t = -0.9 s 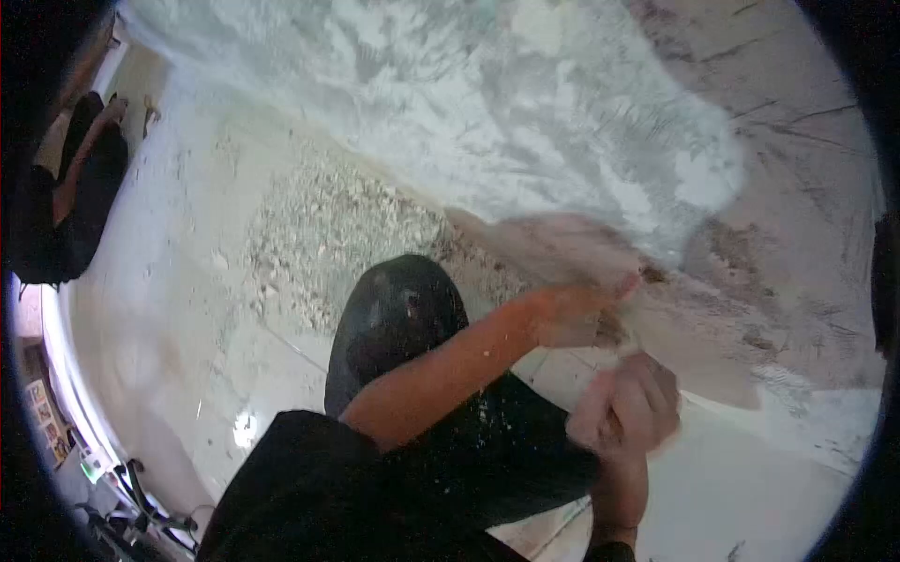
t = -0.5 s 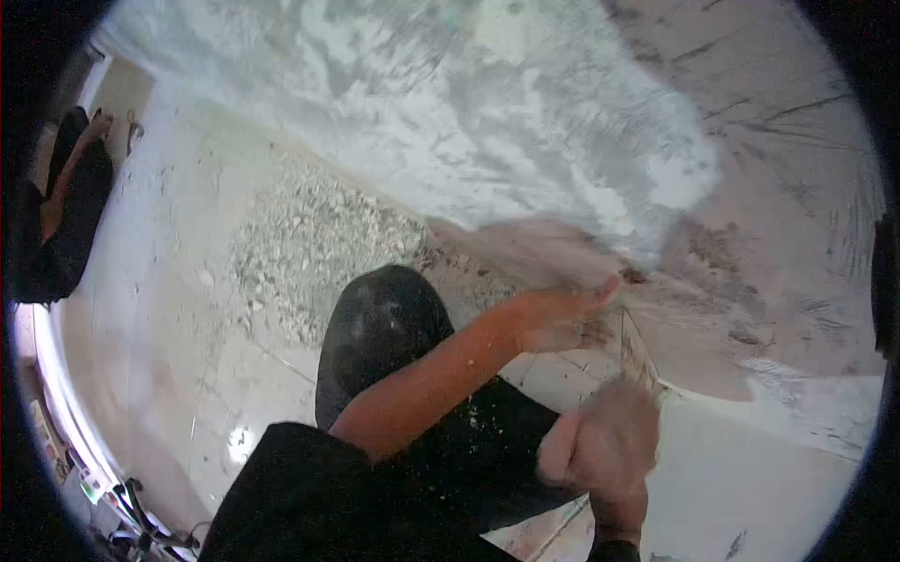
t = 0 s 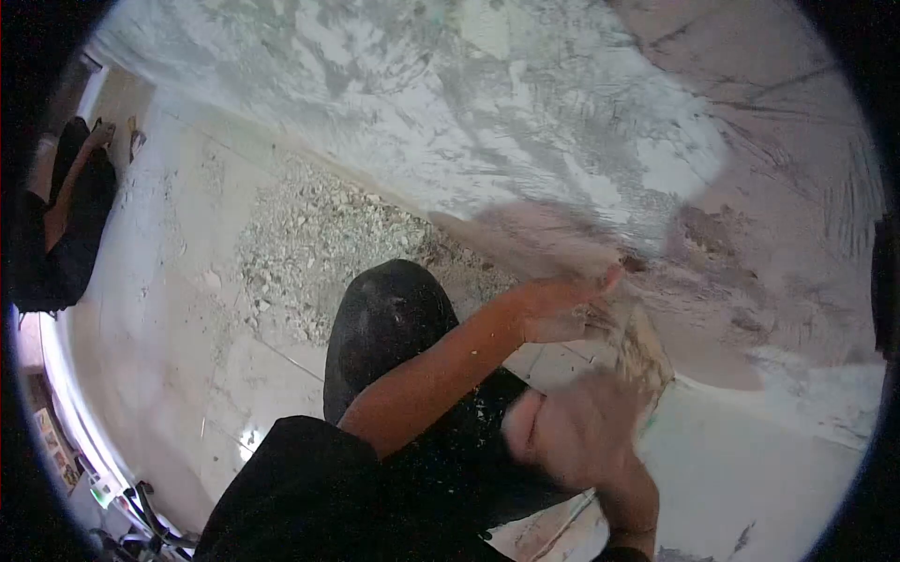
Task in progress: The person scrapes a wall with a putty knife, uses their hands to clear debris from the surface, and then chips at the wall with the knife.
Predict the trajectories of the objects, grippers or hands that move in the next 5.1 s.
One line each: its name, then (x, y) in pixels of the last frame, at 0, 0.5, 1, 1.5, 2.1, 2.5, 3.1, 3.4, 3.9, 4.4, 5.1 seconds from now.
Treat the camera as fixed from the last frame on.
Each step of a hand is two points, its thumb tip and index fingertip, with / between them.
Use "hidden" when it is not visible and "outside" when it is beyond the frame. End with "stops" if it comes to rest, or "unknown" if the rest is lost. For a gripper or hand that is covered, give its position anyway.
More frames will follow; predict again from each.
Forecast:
metal putty knife: (641, 362) (634, 373) (621, 356) (645, 398) (641, 372) (648, 389) (627, 354) (607, 365) (621, 362) stops
left hand: (616, 284)/(614, 306) (609, 261)/(619, 300) (612, 268)/(616, 301) (616, 264)/(616, 302) (609, 266)/(615, 299) (616, 307)/(612, 307) (619, 275)/(622, 306) (620, 269)/(621, 310) (614, 273)/(624, 299) (615, 272)/(624, 299) (610, 261)/(619, 299)
right hand: (508, 434)/(535, 444) (545, 433)/(561, 450) (575, 429)/(579, 444) (572, 445)/(582, 454) (555, 433)/(568, 457) (571, 441)/(581, 454) (532, 405)/(555, 434) (537, 430)/(550, 448) (568, 412)/(572, 437) (538, 414)/(553, 435) (574, 415)/(583, 403)

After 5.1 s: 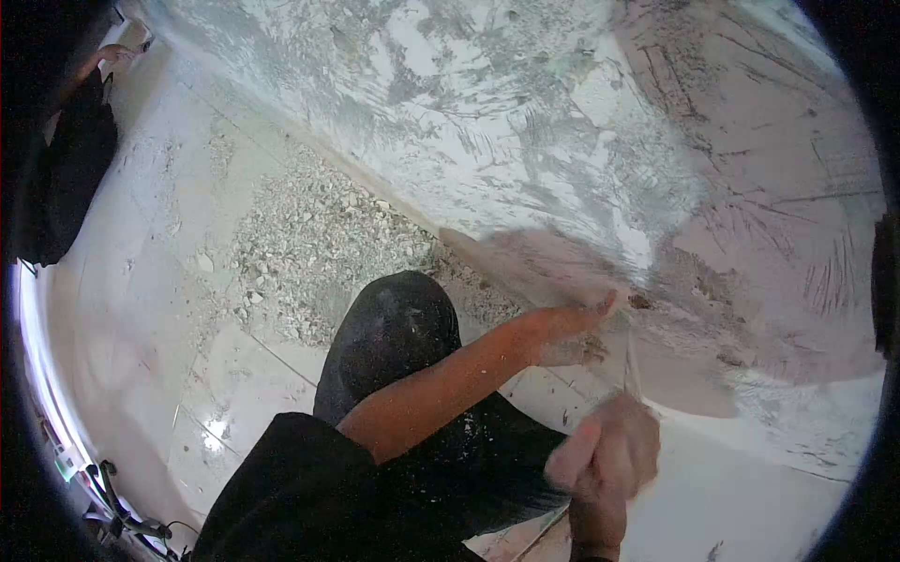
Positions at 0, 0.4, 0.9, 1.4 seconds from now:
metal putty knife: (630, 375) (627, 369) (647, 406) (640, 398)
right hand: (589, 424)/(592, 414) (545, 401)/(564, 431) (580, 432)/(589, 420) (617, 445)/(592, 449)

